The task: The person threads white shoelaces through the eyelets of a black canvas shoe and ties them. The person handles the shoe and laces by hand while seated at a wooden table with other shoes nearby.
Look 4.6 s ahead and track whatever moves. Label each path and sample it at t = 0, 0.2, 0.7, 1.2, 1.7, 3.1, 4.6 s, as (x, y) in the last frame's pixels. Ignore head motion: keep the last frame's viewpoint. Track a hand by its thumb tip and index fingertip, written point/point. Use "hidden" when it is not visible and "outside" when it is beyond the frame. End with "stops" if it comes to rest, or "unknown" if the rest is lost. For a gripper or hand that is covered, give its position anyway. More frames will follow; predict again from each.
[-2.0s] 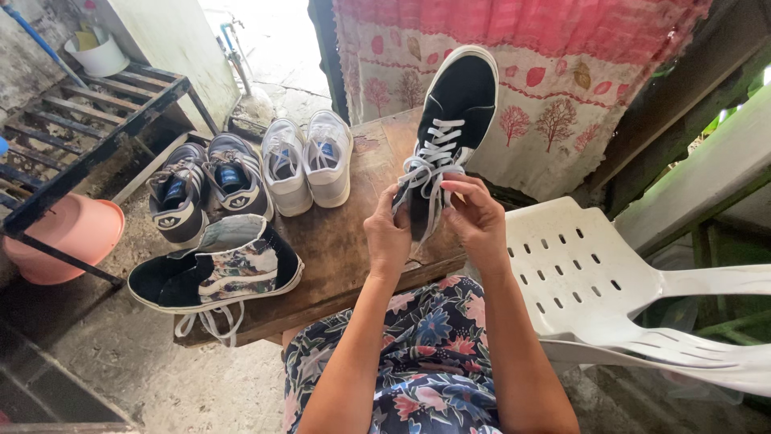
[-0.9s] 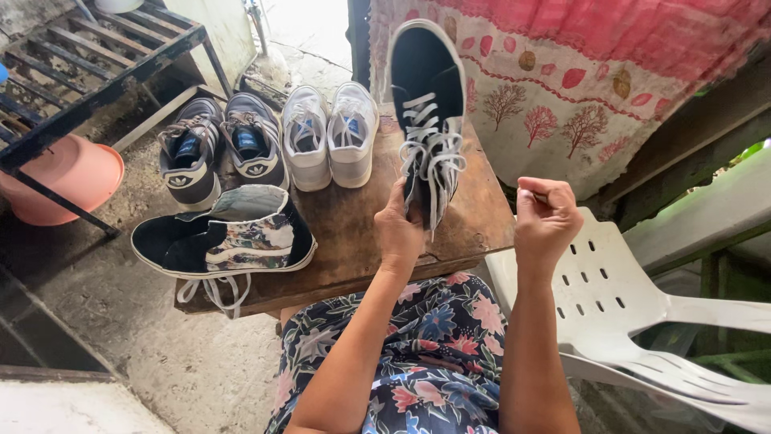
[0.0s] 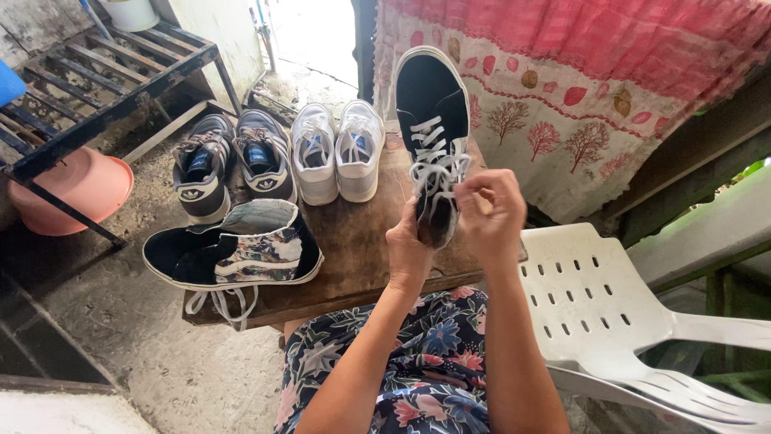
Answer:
black high-top canvas shoe: (434, 142) (432, 144) (432, 144) (431, 140) (431, 144) (438, 136) (489, 148)
white shoelace: (436, 169) (438, 171) (443, 173) (435, 165) (434, 165) (446, 163) (476, 165)
left hand: (427, 225)/(418, 192) (420, 226)/(417, 192) (420, 228)/(417, 194) (426, 224)/(418, 195) (421, 228)/(416, 195) (444, 203)/(441, 208) (402, 202)/(404, 206)
right hand: (457, 187)/(466, 187) (500, 187)/(508, 190) (502, 198)/(507, 194) (444, 214)/(457, 198) (466, 194)/(461, 203) (467, 194)/(471, 196) (489, 199)/(490, 202)

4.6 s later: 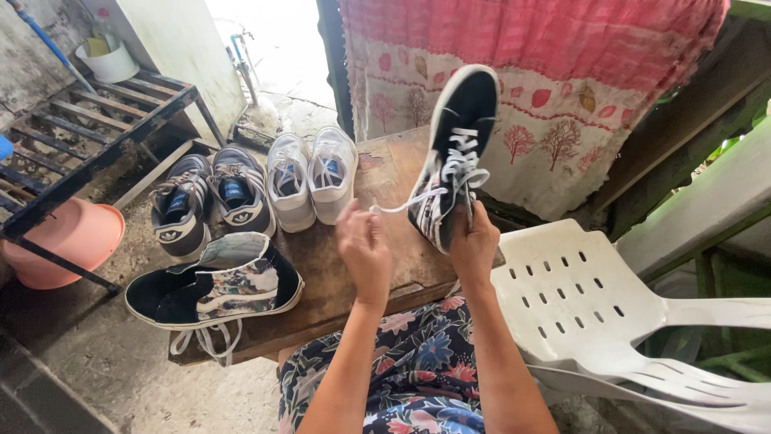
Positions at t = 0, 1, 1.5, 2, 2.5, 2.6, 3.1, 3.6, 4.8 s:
black high-top canvas shoe: (454, 157) (437, 150) (472, 163) (452, 157) (447, 150) (453, 151) (423, 154) (379, 157) (406, 151)
white shoelace: (443, 175) (438, 176) (458, 178) (433, 180) (434, 169) (440, 168) (418, 182) (382, 175) (407, 169)
left hand: (375, 218)/(378, 221) (410, 221)/(405, 202) (415, 228)/(412, 206) (400, 211)/(399, 199) (407, 218)/(401, 201) (409, 219)/(401, 200) (385, 214)/(385, 194) (386, 220)/(382, 197) (399, 216)/(402, 191)
right hand: (460, 206)/(462, 209) (445, 209)/(452, 197) (429, 217)/(434, 209) (441, 233)/(437, 235) (419, 217)/(423, 199) (415, 211)/(416, 201) (475, 232)/(472, 242) (424, 222)/(430, 243) (428, 208)/(434, 209)

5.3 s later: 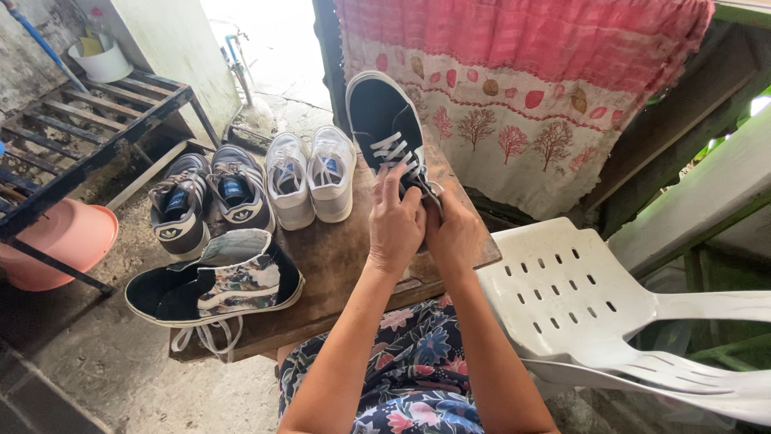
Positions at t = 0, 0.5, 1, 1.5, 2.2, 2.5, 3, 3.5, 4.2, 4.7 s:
black high-top canvas shoe: (395, 151) (411, 152) (423, 146) (423, 149) (489, 169) (455, 158) (456, 154) (450, 156) (429, 145) (417, 138)
white shoelace: (399, 159) (405, 172) (420, 158) (410, 170) (479, 181) (448, 167) (446, 163) (436, 168) (421, 160) (414, 153)
left hand: (419, 203)/(417, 196) (338, 203)/(336, 202) (429, 199)/(431, 201) (341, 191)/(350, 196) (442, 218)/(435, 189) (418, 195)/(412, 192) (409, 200)/(408, 194) (403, 194)/(403, 176) (396, 189)/(392, 169) (401, 197)/(389, 171)
right hand: (430, 199)/(436, 205) (444, 197)/(445, 187) (437, 203)/(440, 201) (443, 196)/(445, 187) (451, 211)/(452, 209) (454, 210)/(457, 203) (423, 199)/(423, 187) (430, 209)/(436, 207) (425, 256)/(418, 255) (405, 190)/(408, 185)

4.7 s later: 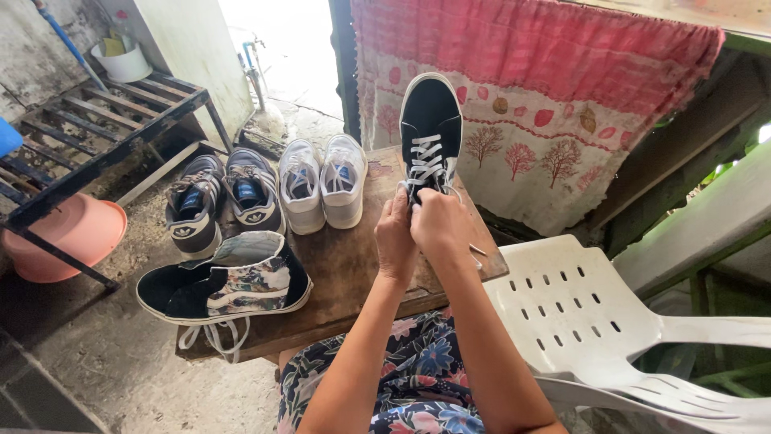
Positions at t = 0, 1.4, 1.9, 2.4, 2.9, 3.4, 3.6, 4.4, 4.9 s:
black high-top canvas shoe: (430, 151) (417, 152) (417, 158) (413, 153) (393, 171) (405, 163) (418, 167) (401, 168) (400, 168)
white shoelace: (426, 165) (418, 161) (415, 168) (414, 166) (399, 180) (407, 173) (423, 182) (407, 180) (400, 187)
left hand: (411, 208)/(401, 182) (414, 204)/(407, 183) (404, 209)/(400, 187) (402, 213)/(401, 191) (410, 214)/(409, 196) (418, 217)/(424, 211) (406, 229)/(407, 225) (423, 217)/(425, 211) (339, 221)/(342, 221)
right hand: (416, 201)/(419, 197) (417, 204)/(418, 205) (418, 238)/(419, 237) (424, 209)/(437, 193) (437, 206)/(436, 194) (443, 208)/(444, 201) (461, 202)/(461, 191) (445, 212)/(443, 195) (446, 207)/(443, 189)

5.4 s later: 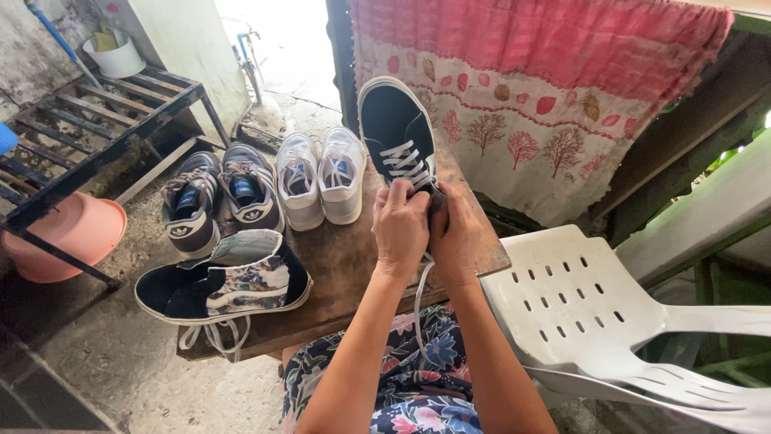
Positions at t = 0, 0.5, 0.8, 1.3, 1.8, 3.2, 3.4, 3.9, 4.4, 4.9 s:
black high-top canvas shoe: (401, 157) (401, 162) (405, 164) (432, 150) (456, 161) (464, 172) (454, 166) (422, 160) (358, 184) (348, 212)
white shoelace: (406, 169) (407, 183) (405, 188) (430, 161) (437, 190) (446, 194) (436, 195) (415, 190) (366, 200) (360, 219)
left hand: (426, 202)/(429, 198) (383, 218)/(386, 220) (356, 214)/(358, 211) (438, 201)/(439, 200) (370, 224)/(374, 222) (406, 220)/(404, 221) (402, 219)/(402, 207) (389, 227)/(372, 186) (394, 234)/(367, 191) (388, 236)/(356, 238)
right hand: (443, 206)/(445, 182) (446, 205)/(443, 185) (449, 203)/(448, 184) (450, 209)/(454, 189) (474, 208)/(476, 187) (442, 217)/(440, 208) (445, 231)/(438, 224) (429, 235)/(422, 233) (424, 215)/(426, 219) (424, 217)/(424, 216)

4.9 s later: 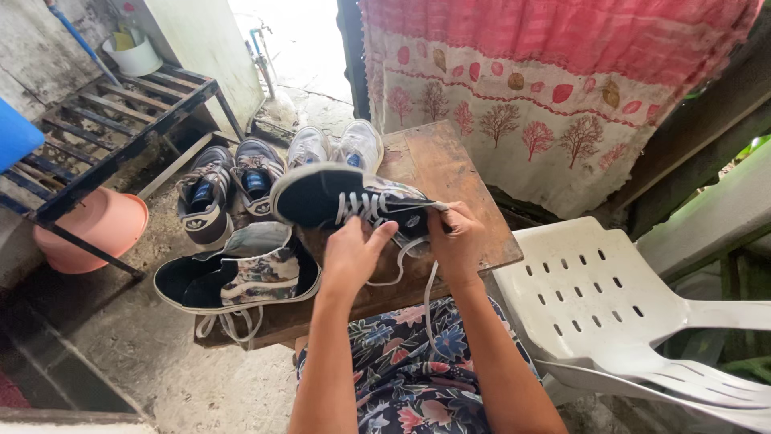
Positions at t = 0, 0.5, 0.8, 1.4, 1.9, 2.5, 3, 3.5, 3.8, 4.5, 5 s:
black high-top canvas shoe: (355, 205) (407, 159) (432, 149) (443, 156) (450, 156) (449, 152) (426, 144) (413, 151) (432, 150) (453, 153) (442, 154)
white shoelace: (367, 212) (414, 172) (440, 167) (442, 178) (447, 177) (445, 173) (431, 165) (423, 171) (438, 172) (454, 171) (474, 191)
left hand: (395, 229)/(363, 231) (417, 203)/(407, 186) (429, 200)/(428, 177) (421, 194)/(420, 178) (421, 195)/(423, 175) (419, 197)/(421, 175) (412, 201)/(432, 172) (403, 208)/(433, 170) (412, 204)/(443, 174) (427, 207)/(458, 183) (420, 202)/(449, 180)
right hand: (432, 210)/(432, 209) (450, 218)/(456, 217) (466, 191)/(457, 172) (515, 174)/(505, 183) (464, 181)/(462, 178) (455, 197)/(452, 177) (446, 193)/(442, 185) (506, 219)/(492, 224) (458, 209)/(484, 211) (465, 201)/(466, 197) (575, 205)/(573, 205)

